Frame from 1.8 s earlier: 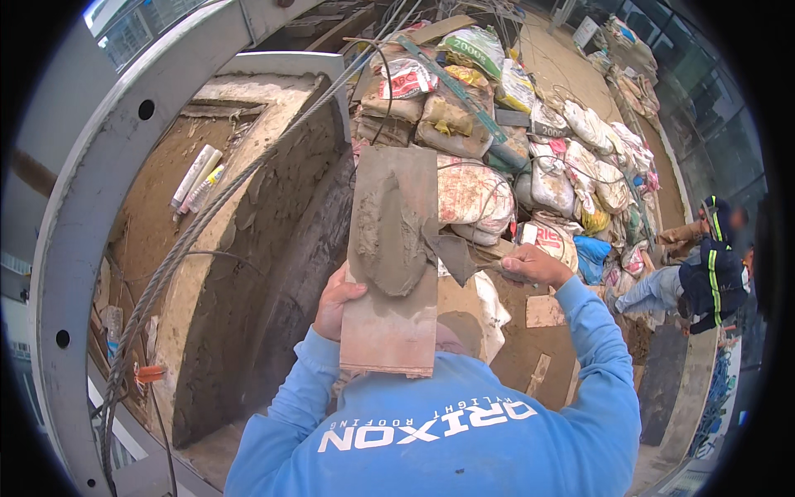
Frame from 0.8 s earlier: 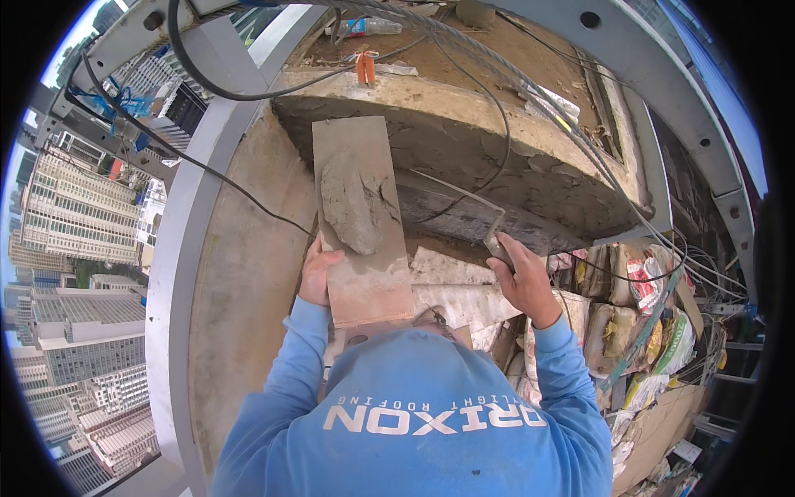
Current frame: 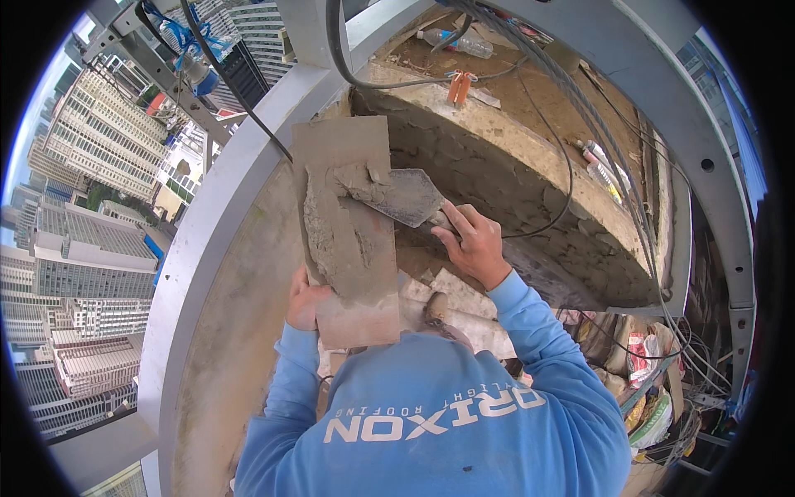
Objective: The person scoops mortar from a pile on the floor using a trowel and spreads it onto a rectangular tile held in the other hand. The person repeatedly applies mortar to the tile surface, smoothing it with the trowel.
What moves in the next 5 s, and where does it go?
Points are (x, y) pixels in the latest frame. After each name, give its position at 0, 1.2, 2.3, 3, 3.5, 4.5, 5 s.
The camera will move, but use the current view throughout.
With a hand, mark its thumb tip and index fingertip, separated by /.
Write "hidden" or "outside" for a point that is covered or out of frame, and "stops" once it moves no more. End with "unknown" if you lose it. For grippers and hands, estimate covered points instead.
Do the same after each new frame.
rectangular mortar-covered board (tile): (349, 231) (316, 313) (399, 229) (342, 298) (353, 295) (405, 261) (359, 299)
pointed metal trowel: (416, 203) (437, 160) (436, 170) (431, 229) (465, 208) (449, 204) (445, 223)
left hand: (325, 291)/(324, 250) (317, 361)/(307, 339) (386, 289)/(382, 248) (342, 342)/(333, 323) (347, 330)/(348, 309) (391, 300)/(389, 269) (356, 331)/(348, 312)
right hand: (436, 234)/(442, 204) (440, 170)/(443, 183) (451, 196)/(456, 175) (440, 245)/(448, 236) (461, 215)/(467, 226) (449, 227)/(462, 212) (457, 236)/(465, 230)

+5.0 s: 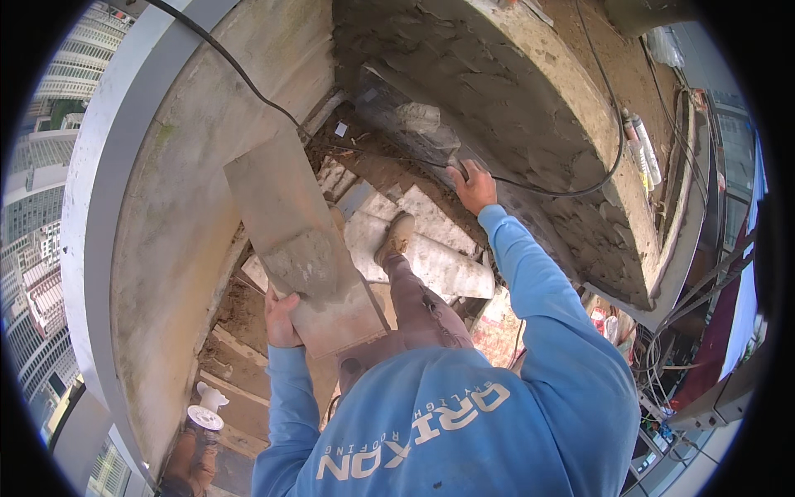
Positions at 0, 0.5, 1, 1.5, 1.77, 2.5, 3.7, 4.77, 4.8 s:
rectangular mortar-covered board (tile): (304, 246) (339, 243) (428, 192) (377, 177) (374, 137) (338, 234) (366, 167) (275, 239) (273, 240)
pointed metal trowel: (437, 145) (486, 131) (519, 154) (557, 163) (519, 209) (467, 157) (493, 131) (469, 93) (471, 93)
left hand: (297, 295)/(288, 261) (331, 288)/(325, 251) (381, 233)/(401, 174) (343, 241)/(346, 167) (362, 242)/(345, 155) (328, 301)/(319, 252) (346, 220)/(343, 166) (264, 290)/(257, 248) (264, 289)/(258, 247)
right hand: (450, 166)/(463, 160) (487, 162)/(497, 160) (582, 201)/(559, 217) (576, 238)/(569, 209) (542, 277)/(551, 239) (484, 183)/(493, 159) (514, 185)/(515, 171) (463, 102)/(469, 120) (467, 108)/(473, 124)

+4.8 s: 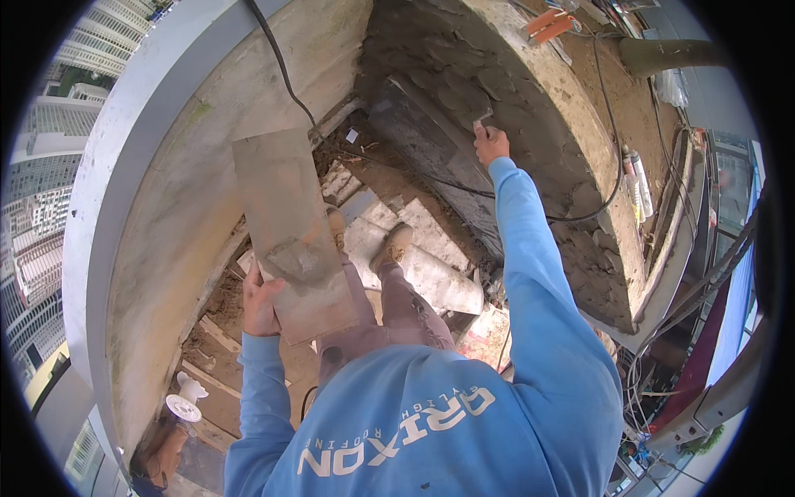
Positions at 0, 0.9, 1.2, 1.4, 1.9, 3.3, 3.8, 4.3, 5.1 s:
rectangular mortar-covered board (tile): (293, 236) (423, 156) (460, 186) (409, 192) (232, 269) (438, 174) (452, 211) (323, 233) (452, 202)
pointed metal trowel: (482, 114) (493, 243) (493, 175) (509, 171) (503, 167) (506, 273) (541, 145) (518, 177) (549, 237)
left hand: (282, 283)/(276, 243) (368, 179)/(405, 130) (393, 227)/(427, 167) (358, 235)/(378, 178) (213, 326)/(220, 293) (401, 220)/(411, 145) (393, 288)/(400, 203) (301, 294)/(293, 241) (402, 234)/(417, 181)
right hand: (477, 128)/(481, 144) (496, 301)/(507, 286) (488, 229)/(507, 214) (502, 204)/(526, 195) (497, 177)/(501, 178) (527, 312)/(540, 285) (533, 193)/(557, 177) (530, 209)/(532, 196) (554, 284)/(557, 266)

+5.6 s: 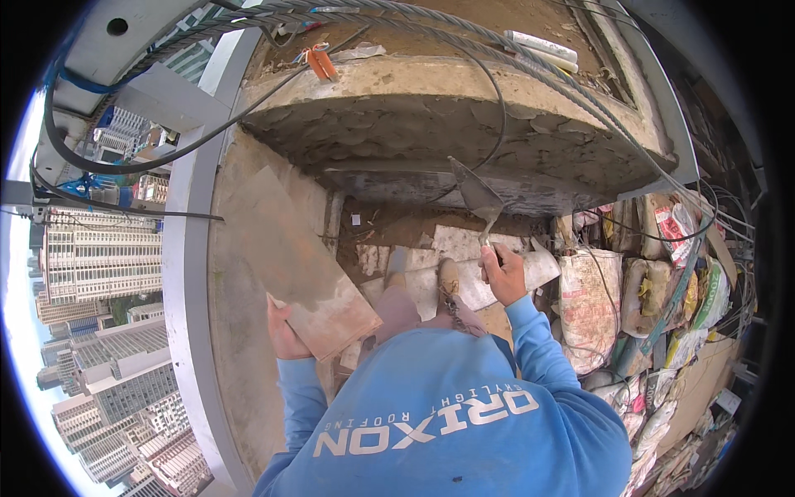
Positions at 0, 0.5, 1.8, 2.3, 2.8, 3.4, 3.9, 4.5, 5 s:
rectangular mortar-covered board (tile): (296, 261) (362, 234) (518, 340) (456, 338) (458, 336) (463, 329) (457, 349) (453, 357) (470, 336)
pointed metal trowel: (482, 204) (568, 339) (420, 426) (395, 387) (426, 381) (463, 354) (458, 352) (423, 380) (405, 385)
left hand: (292, 305)/(284, 269) (320, 248)/(342, 227) (517, 330)/(521, 328) (459, 329)/(459, 329) (462, 331)/(462, 328) (459, 328)/(465, 320) (457, 340)/(460, 338) (456, 346)/(455, 344) (468, 329)/(471, 329)
right hand: (484, 250)/(485, 261) (535, 365)/(523, 371) (405, 424)/(398, 425) (388, 382)/(384, 380) (419, 375)/(413, 375) (449, 358)/(446, 352) (442, 368)/(455, 370) (410, 375)/(424, 381) (395, 378)/(392, 378)

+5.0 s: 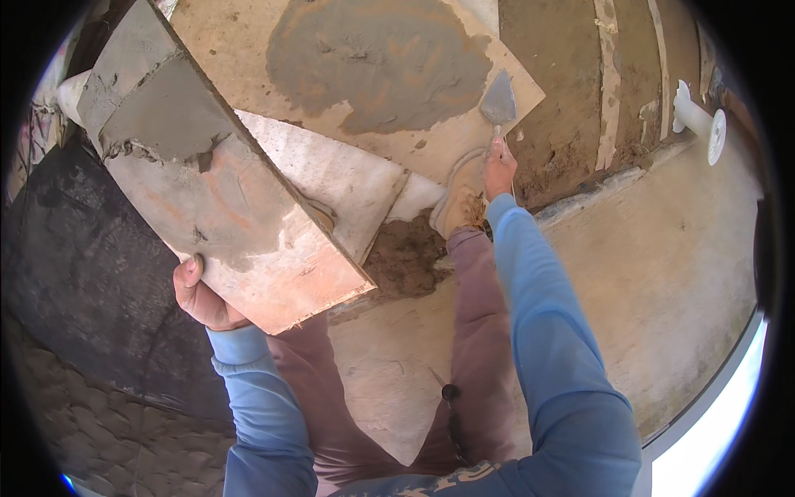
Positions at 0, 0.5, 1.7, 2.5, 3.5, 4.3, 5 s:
rectangular mortar-covered board (tile): (217, 174) (218, 182) (225, 195) (221, 199) (230, 197) (208, 204) (216, 202)
pointed metal trowel: (498, 103) (463, 83) (416, 133) (403, 90) (360, 58) (284, 36) (459, 75)
left hand: (192, 267)/(197, 206) (195, 271)/(201, 210) (201, 274)/(208, 219) (207, 273)/(208, 216) (212, 275)/(216, 216) (201, 283)/(199, 225) (203, 283)/(202, 225)
right hand: (490, 140)/(491, 136) (452, 134)/(453, 130) (396, 174)/(412, 170) (402, 129)/(403, 131) (367, 94)/(385, 86) (296, 71)/(314, 66) (450, 111)/(448, 117)

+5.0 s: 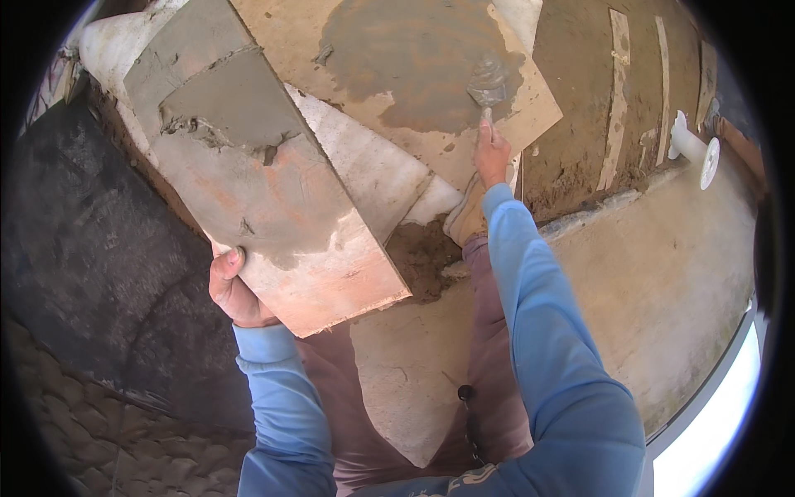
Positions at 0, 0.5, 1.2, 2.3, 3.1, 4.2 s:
rectangular mortar-covered board (tile): (258, 171) (249, 171) (215, 99) (114, 154) (156, 215) (175, 227)
pointed metal trowel: (488, 89) (306, 70) (390, 16) (496, 65) (450, 39) (357, 101)
left hand: (233, 258)/(234, 197) (230, 256)/(231, 201) (160, 330)/(178, 144) (121, 298)/(113, 204) (169, 338)/(164, 263) (174, 353)/(171, 280)
right hand: (477, 122)/(472, 128) (330, 110)/(342, 104) (443, 73)/(434, 5) (509, 108)/(506, 107) (441, 75)/(448, 81) (367, 152)/(380, 144)

